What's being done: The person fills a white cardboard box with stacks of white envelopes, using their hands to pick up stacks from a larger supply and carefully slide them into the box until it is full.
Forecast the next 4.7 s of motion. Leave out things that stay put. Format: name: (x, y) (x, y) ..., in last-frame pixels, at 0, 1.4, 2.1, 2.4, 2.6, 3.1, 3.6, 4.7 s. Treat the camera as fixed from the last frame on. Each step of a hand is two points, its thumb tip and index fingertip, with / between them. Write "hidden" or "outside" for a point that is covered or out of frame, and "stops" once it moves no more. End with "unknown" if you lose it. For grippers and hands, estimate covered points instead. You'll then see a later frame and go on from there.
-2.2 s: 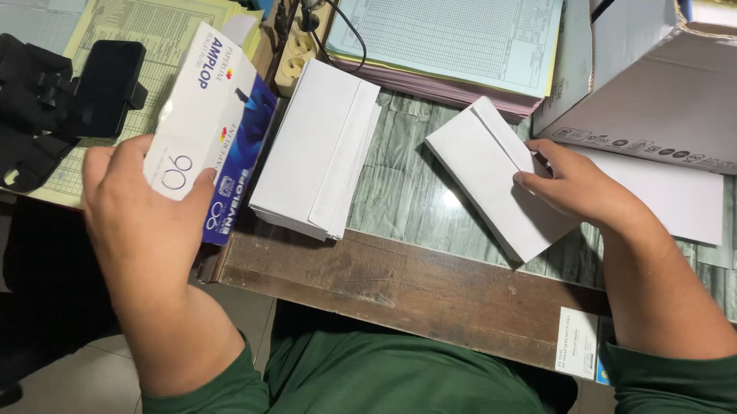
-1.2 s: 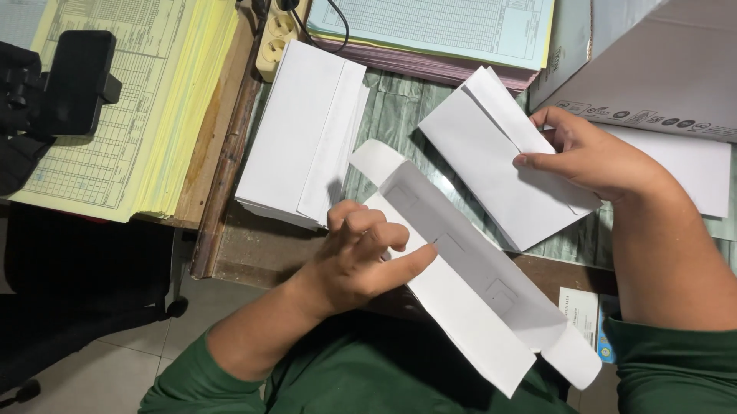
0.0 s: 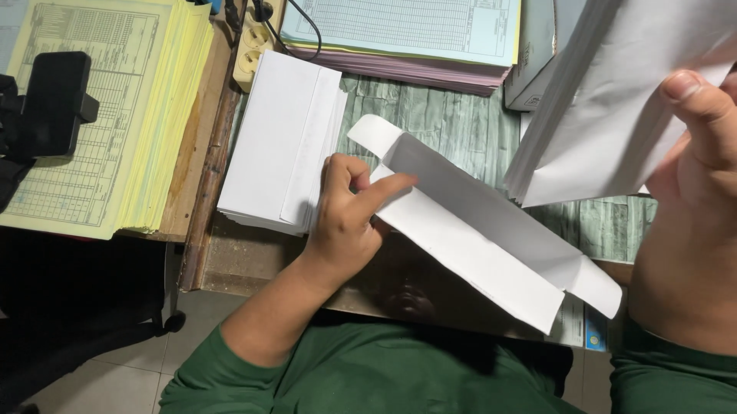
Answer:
white and blue cardboard envelope box: (478, 228) (446, 235) (438, 230) (453, 200) (449, 206) (475, 191) (474, 122) (470, 130)
stack of white envelopes: (616, 98) (648, 107) (614, 108) (465, 226) (455, 235) (465, 228) (459, 133) (468, 164)
left hand: (349, 205)/(408, 178) (461, 171)/(486, 156) (457, 170)/(450, 173) (456, 160)/(490, 138) (453, 163)/(489, 137) (449, 166)/(472, 120) (409, 168)/(431, 158) (423, 182)/(438, 138)
right hand: (680, 83)/(736, 120) (709, 104)/(726, 113) (585, 167)/(604, 137) (538, 243)/(523, 186) (526, 218)/(508, 203) (500, 216)/(483, 211) (494, 158)/(482, 132) (505, 205)/(493, 150)

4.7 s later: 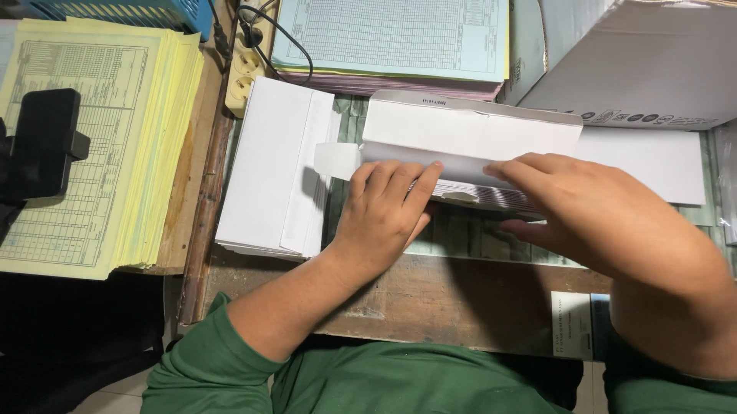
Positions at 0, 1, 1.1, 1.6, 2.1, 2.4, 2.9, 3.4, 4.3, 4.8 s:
white and blue cardboard envelope box: (466, 155) (453, 171) (452, 156) (467, 127) (468, 129) (468, 129) (468, 128) (487, 120) stops
stack of white envelopes: (466, 190) (447, 205) (451, 195) (453, 155) (454, 157) (454, 156) (453, 154) (553, 164) stops
stack of white envelopes: (276, 164) (276, 164) (276, 164) (276, 164) (281, 164) (273, 157) (219, 139) (402, 137) (474, 177) (435, 208)
left hand: (421, 207)/(435, 166) (395, 202)/(407, 200) (419, 217)/(424, 204) (336, 184)/(250, 110) (320, 178)/(247, 108) (308, 175)/(234, 101) (229, 173)/(194, 82) (421, 227)/(330, 88) (420, 218)/(412, 176) (409, 225)/(392, 198)
right hand: (506, 230)/(491, 175) (486, 212)/(475, 202) (494, 214)/(481, 194) (491, 190)/(487, 162) (481, 193)/(483, 162) (480, 194)/(478, 153) (476, 195)/(479, 158) (449, 265)/(413, 167) (467, 211)/(474, 171) (448, 230)/(444, 195)

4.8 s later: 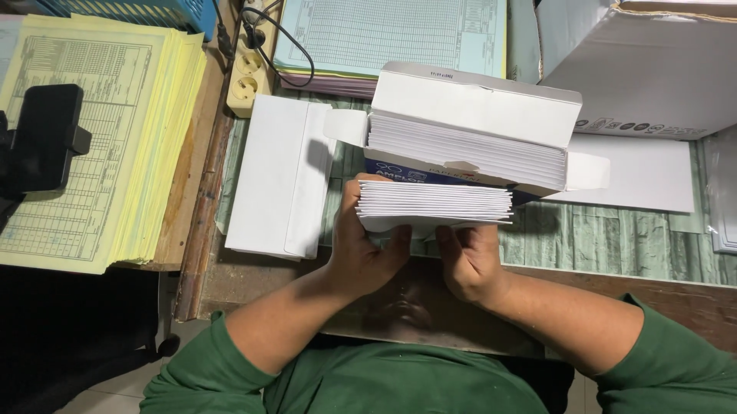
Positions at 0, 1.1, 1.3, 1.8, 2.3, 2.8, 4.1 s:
white and blue cardboard envelope box: (470, 136) (470, 136) (470, 136) (470, 136) (470, 136) (472, 138) (467, 157)
stack of white envelopes: (466, 149) (466, 149) (466, 149) (466, 149) (466, 149) (469, 169) (480, 172)
stack of white envelopes: (433, 207) (463, 164) (448, 158) (457, 131) (619, 73) (644, 69) (457, 117)
left hand: (408, 223)/(391, 196) (411, 222)/(396, 186) (402, 220)/(392, 187) (394, 217)/(398, 194) (479, 213)/(453, 114) (445, 180)/(442, 150) (446, 181)/(443, 156)
right hand: (445, 230)/(443, 196) (458, 202)/(464, 171) (457, 207)/(460, 181) (478, 192)/(478, 181) (628, 107)/(656, 30) (722, 43)/outside (532, 145)/(523, 102)

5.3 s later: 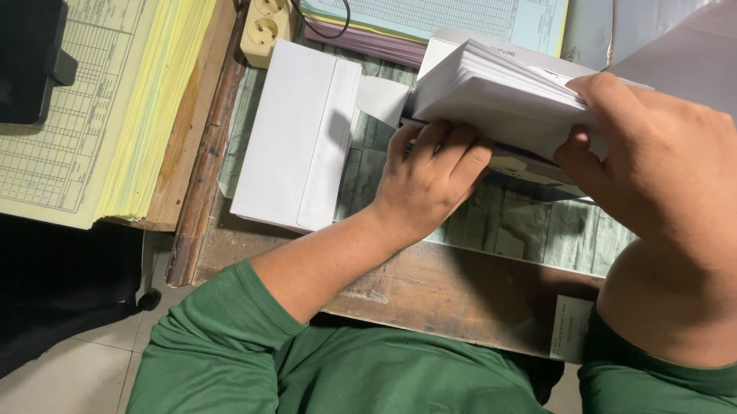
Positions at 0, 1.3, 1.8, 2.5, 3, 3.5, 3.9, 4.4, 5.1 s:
white and blue cardboard envelope box: (512, 144) (524, 119) (532, 118) (536, 121) (537, 120) (544, 119) (551, 120) stops
stack of white envelopes: (507, 98) (505, 109) (519, 124) (515, 124) (517, 129) (517, 131) (529, 131) hidden hidden
left hand: (475, 146)/(482, 145) (468, 151)/(490, 139) (456, 156)/(486, 143) (449, 165)/(483, 148) (459, 160)/(488, 148) (487, 169)/(505, 132) (517, 199)/(508, 100) (522, 212)/(518, 105) (521, 213)/(519, 101)
right hand: (584, 140)/(590, 94) (550, 148)/(540, 100) (576, 166)/(586, 130) (590, 153)/(587, 130) (582, 157)/(585, 157) (577, 163)/(590, 171) (638, 128)/(624, 97) (538, 198)/(626, 126) (517, 201)/(575, 133)

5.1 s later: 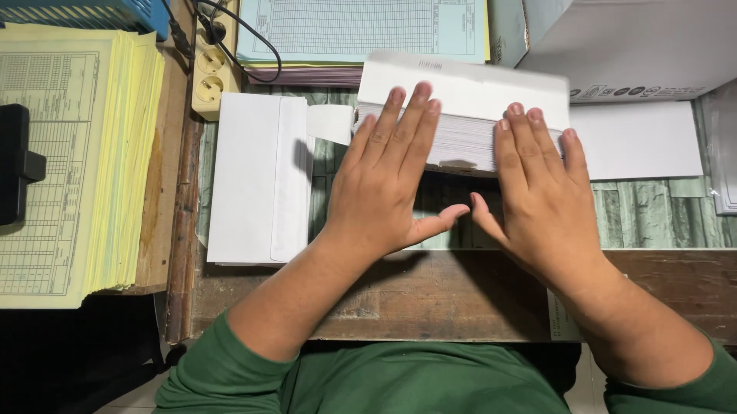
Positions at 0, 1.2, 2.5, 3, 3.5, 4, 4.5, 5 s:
thin stack of white envelopes: (258, 178) (262, 175) (252, 171) (355, 171) (489, 199) (475, 221) (478, 201) (624, 157)
left hand: (473, 208)/(435, 106) (309, 171)/(211, 105) (289, 175)/(188, 92) (382, 244)/(301, 83) (437, 232)/(382, 160) (434, 232)/(417, 204) (432, 216)/(424, 198) (452, 205)/(437, 135)
right hand: (470, 196)/(502, 122) (493, 177)/(523, 123) (490, 178)/(522, 120) (460, 266)/(449, 217) (468, 242)/(488, 210) (462, 250)/(473, 212) (468, 224)/(475, 197) (681, 166)/(681, 149)

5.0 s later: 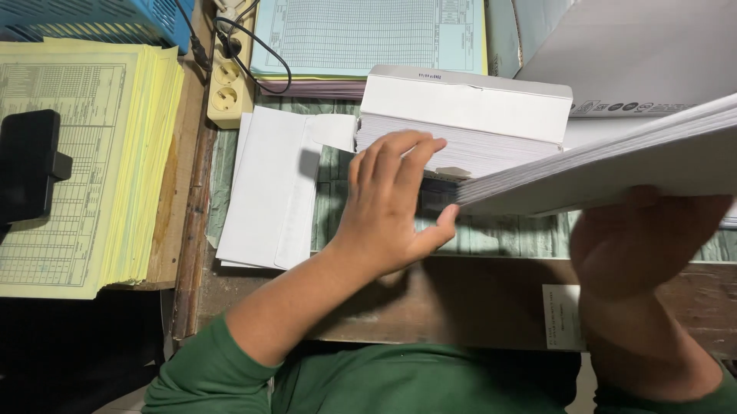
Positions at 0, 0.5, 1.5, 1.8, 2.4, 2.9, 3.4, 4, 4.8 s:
white and blue cardboard envelope box: (463, 132) (463, 132) (462, 131) (461, 132) (458, 144) (464, 149) (459, 150) (465, 154) (443, 182)
thin stack of white envelopes: (610, 167) (653, 250) (452, 279) stops
left hand: (450, 210)/(435, 143) (361, 203)/(331, 159) (359, 185)/(337, 153) (367, 192)/(346, 145) (399, 197)/(355, 135) (397, 204)/(347, 130) (431, 238)/(421, 175) (422, 211)/(416, 156) (380, 196)/(397, 205)
right hand: (667, 176)/(666, 160) (700, 221)/(695, 194) (540, 213)/(567, 164) (516, 229)/(547, 168) (514, 214)/(542, 160) (518, 208)/(537, 156) (639, 216)/(658, 140) (519, 231)/(528, 173) (489, 204)/(482, 202)

